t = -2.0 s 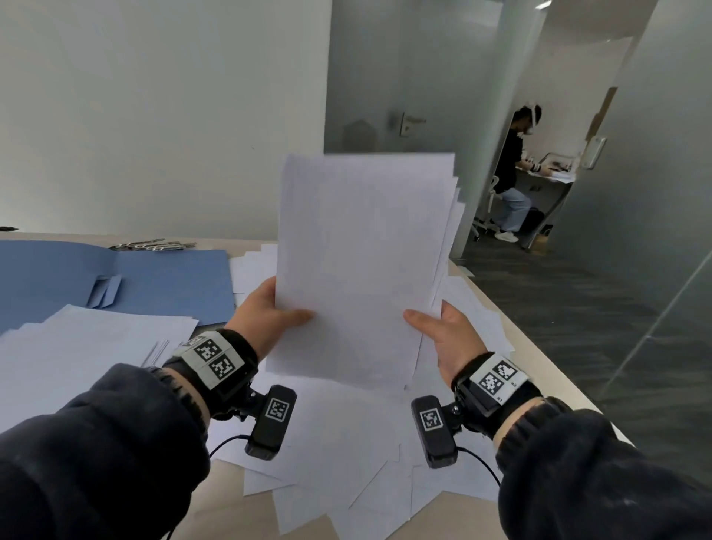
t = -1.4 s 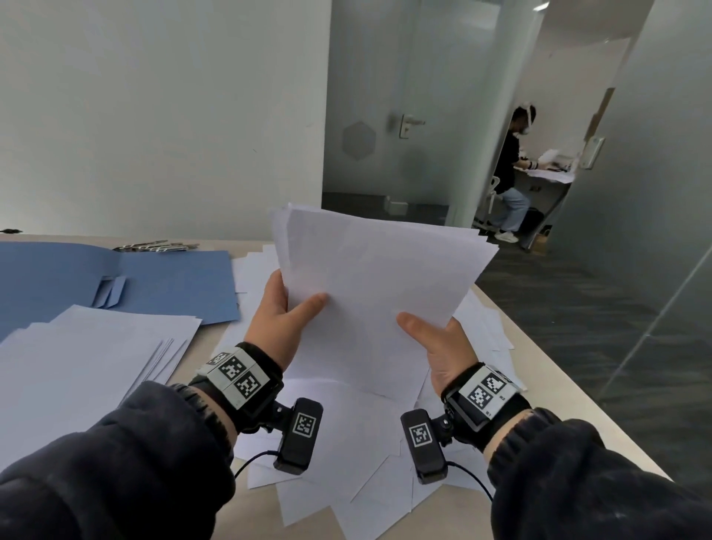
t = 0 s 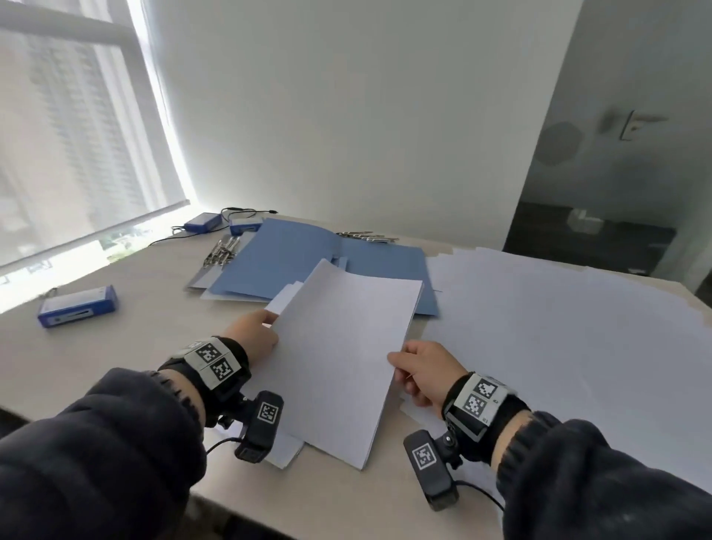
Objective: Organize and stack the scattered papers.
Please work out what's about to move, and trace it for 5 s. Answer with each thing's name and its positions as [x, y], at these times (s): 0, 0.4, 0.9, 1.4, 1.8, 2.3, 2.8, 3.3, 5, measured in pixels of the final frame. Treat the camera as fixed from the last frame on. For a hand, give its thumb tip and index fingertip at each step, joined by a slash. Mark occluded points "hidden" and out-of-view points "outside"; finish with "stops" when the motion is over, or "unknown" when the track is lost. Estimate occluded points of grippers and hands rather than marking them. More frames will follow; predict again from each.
stack of white paper: [337, 356] [360, 310] stops
bundle of white sheets: hidden hidden hidden [528, 427] [532, 432] [523, 432] [538, 417] [530, 405] [479, 369]
left hand: [269, 340]/[283, 327] [255, 316]/[251, 307] [458, 352]/[455, 346] [489, 331]/[476, 332] [477, 337]/[459, 342] [452, 352]/[439, 348] [497, 388]/[502, 384] [502, 363]/[488, 374] [430, 351]/[421, 343]
right hand: [393, 359]/[404, 366] [376, 356]/[373, 355] [578, 383]/[573, 374] [700, 486]/outside [697, 482]/outside [694, 481]/outside [687, 469]/outside [590, 426]/[611, 388] [612, 399]/[596, 362]

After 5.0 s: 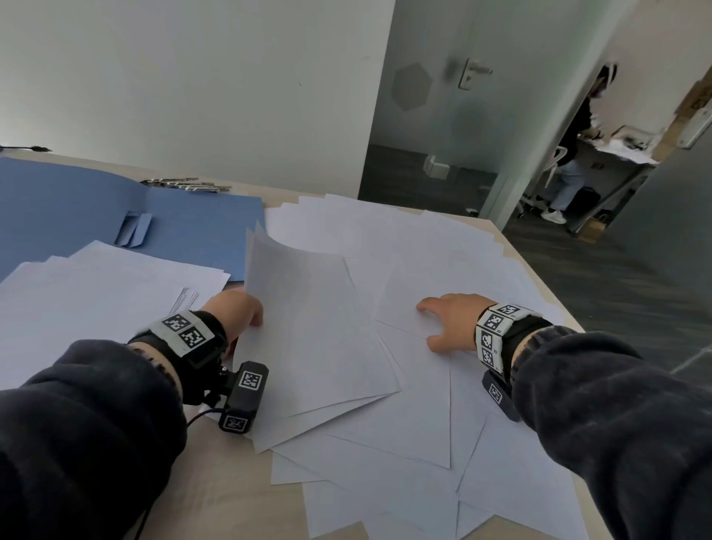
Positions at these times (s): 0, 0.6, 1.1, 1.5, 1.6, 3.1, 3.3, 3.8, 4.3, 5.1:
bundle of white sheets: [311, 334] [314, 333] [305, 339] [318, 349] [322, 351] [327, 353] [324, 352] [329, 353] [330, 357] [308, 371]
white paper sheet: [406, 345] [405, 342] [358, 373] [329, 354] [331, 356] [330, 359] [330, 354] [333, 354] [334, 360] hidden
pair of white sheets: hidden hidden hidden hidden [401, 315] [401, 316] [406, 309] [527, 257] [444, 297] [389, 279]
left hand: [254, 325]/[249, 314] [258, 321]/[255, 308] [288, 276]/[278, 306] [279, 326]/[276, 316] [276, 327]/[275, 317] [275, 326]/[275, 316] [275, 321]/[275, 311] [273, 320]/[266, 333] [275, 331]/[268, 330] [283, 290]/[284, 315]
right hand: [429, 341]/[419, 306] [437, 312]/[438, 315] [424, 335]/[423, 336] [392, 318]/[382, 317] [422, 304]/[412, 299] [406, 316]/[426, 327] [422, 324]/[431, 329] [549, 302]/[553, 316] [505, 301]/[517, 307] [456, 324]/[460, 326]

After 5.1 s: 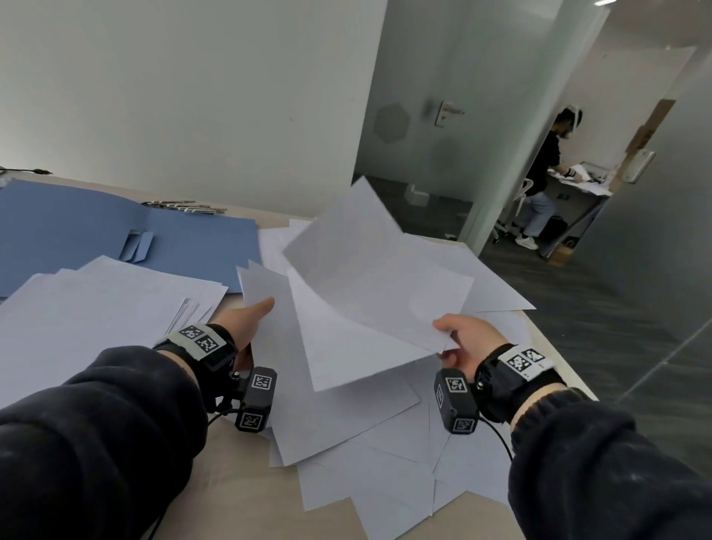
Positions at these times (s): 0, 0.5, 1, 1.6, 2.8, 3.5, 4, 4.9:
bundle of white sheets: [300, 373] [328, 346] [309, 357] [323, 319] [370, 274] [330, 299] [327, 302] [317, 291]
pair of white sheets: [373, 289] [356, 335] [365, 312] [329, 308] hidden hidden hidden hidden
left hand: [278, 299]/[278, 323] [284, 338]/[273, 335] [265, 339]/[255, 332] [288, 316]/[283, 312] [323, 309]/[323, 298] [299, 323]/[309, 295] [296, 327]/[309, 295] [287, 322]/[300, 292]
right hand: [432, 328]/[435, 330] [385, 361]/[387, 372] [420, 348]/[423, 340] [395, 337]/[401, 337] [398, 318]/[397, 304] [416, 303]/[423, 289] [395, 321]/[393, 291] [420, 296]/[417, 300]

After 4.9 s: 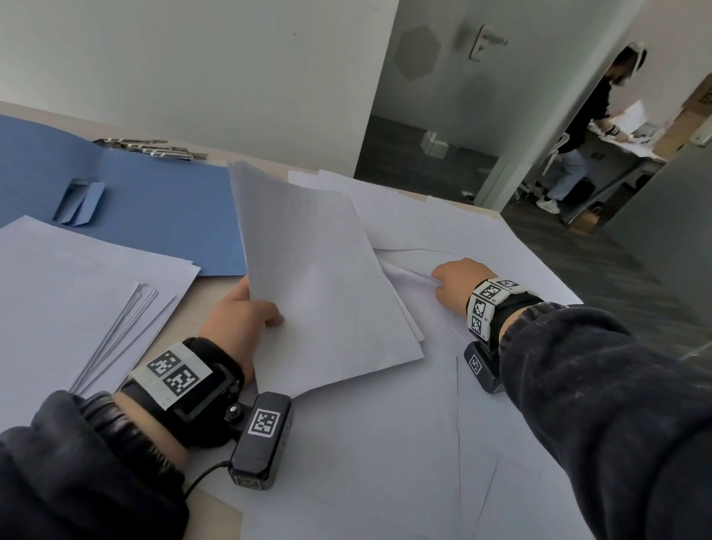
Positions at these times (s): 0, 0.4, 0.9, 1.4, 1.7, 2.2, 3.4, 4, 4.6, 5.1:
bundle of white sheets: [317, 284] [274, 278] [206, 315] [196, 332] [223, 326] [229, 338] [250, 358] [265, 378] [298, 217] [296, 274]
white paper sheet: [412, 284] [400, 299] [346, 276] [227, 347] [272, 353] [279, 375] hidden hidden hidden hidden
left hand: [276, 324]/[294, 284] [224, 333]/[231, 292] [115, 391]/[130, 348] [140, 351]/[165, 358] [136, 388]/[143, 363] [177, 385]/[176, 359] [123, 427]/[147, 387] [146, 421]/[168, 397] [143, 259]/[155, 227] [176, 338]/[188, 277]
right hand: [448, 287]/[443, 291] [440, 308]/[438, 314] [396, 308]/[393, 309] [200, 451]/[210, 409] [259, 390]/[273, 361] [267, 441]/[261, 357] [359, 374]/[367, 379] [314, 375]/[306, 365] [367, 298]/[366, 275] [345, 325]/[345, 304]

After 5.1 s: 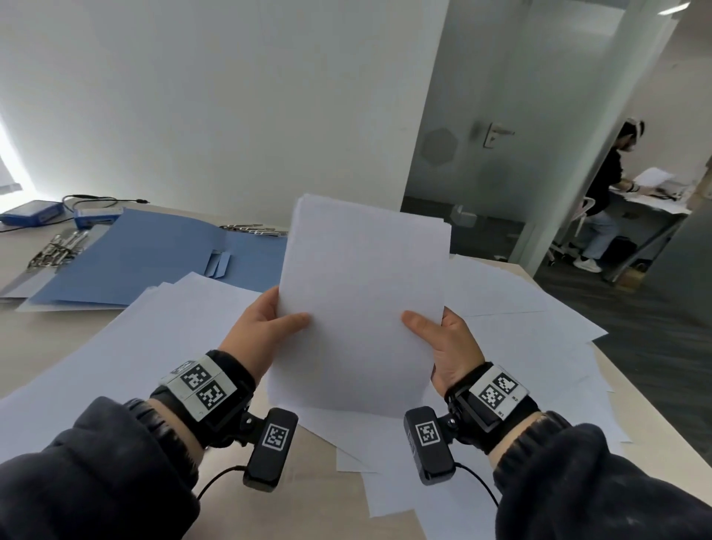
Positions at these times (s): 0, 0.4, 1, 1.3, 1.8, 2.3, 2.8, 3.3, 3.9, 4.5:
bundle of white sheets: [358, 306] [324, 298] [185, 375] [202, 342] stops
few white sheets: hidden hidden hidden hidden [397, 284] [397, 284] [390, 277] [390, 272] stops
left hand: [310, 318]/[309, 291] [254, 300]/[257, 278] [93, 330]/[102, 308] [183, 308]/[190, 300] [344, 350]/[340, 344] [399, 313]/[404, 315] [403, 316]/[409, 316] stops
right hand: [400, 317]/[399, 306] [372, 298]/[363, 291] [219, 355]/[219, 356] [268, 350]/[269, 359] [470, 379]/[469, 379] [470, 336]/[470, 332] [422, 322]/[429, 289] [429, 308]/[445, 287] [424, 308]/[452, 302] [432, 310]/[452, 308]

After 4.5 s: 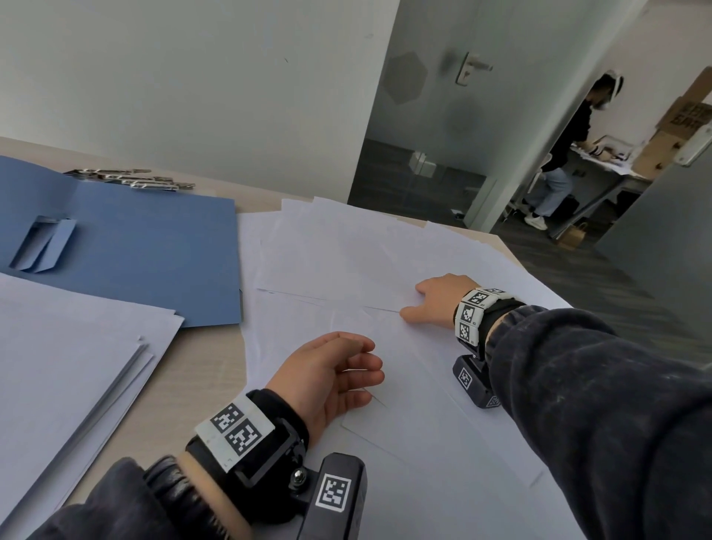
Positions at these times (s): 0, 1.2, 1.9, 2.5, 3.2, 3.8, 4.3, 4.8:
few white sheets: [345, 262] [345, 259] [305, 298] [335, 352] [380, 348] stops
white paper sheet: hidden hidden hidden [374, 302] [372, 355] stops
loose white sheets: hidden hidden hidden hidden [460, 291] [466, 291] [472, 280] [467, 280]
left hand: [363, 344]/[375, 345] [359, 342]/[370, 342] [316, 316]/[324, 311] [295, 281]/[346, 315] [336, 349]/[342, 337] stops
right hand: [402, 310]/[426, 303] [436, 291]/[432, 298] [393, 386]/[380, 380] [455, 371]/[442, 385] [489, 314]/[522, 302] [495, 333]/[525, 303] [510, 327]/[521, 292] [521, 302]/[529, 313]

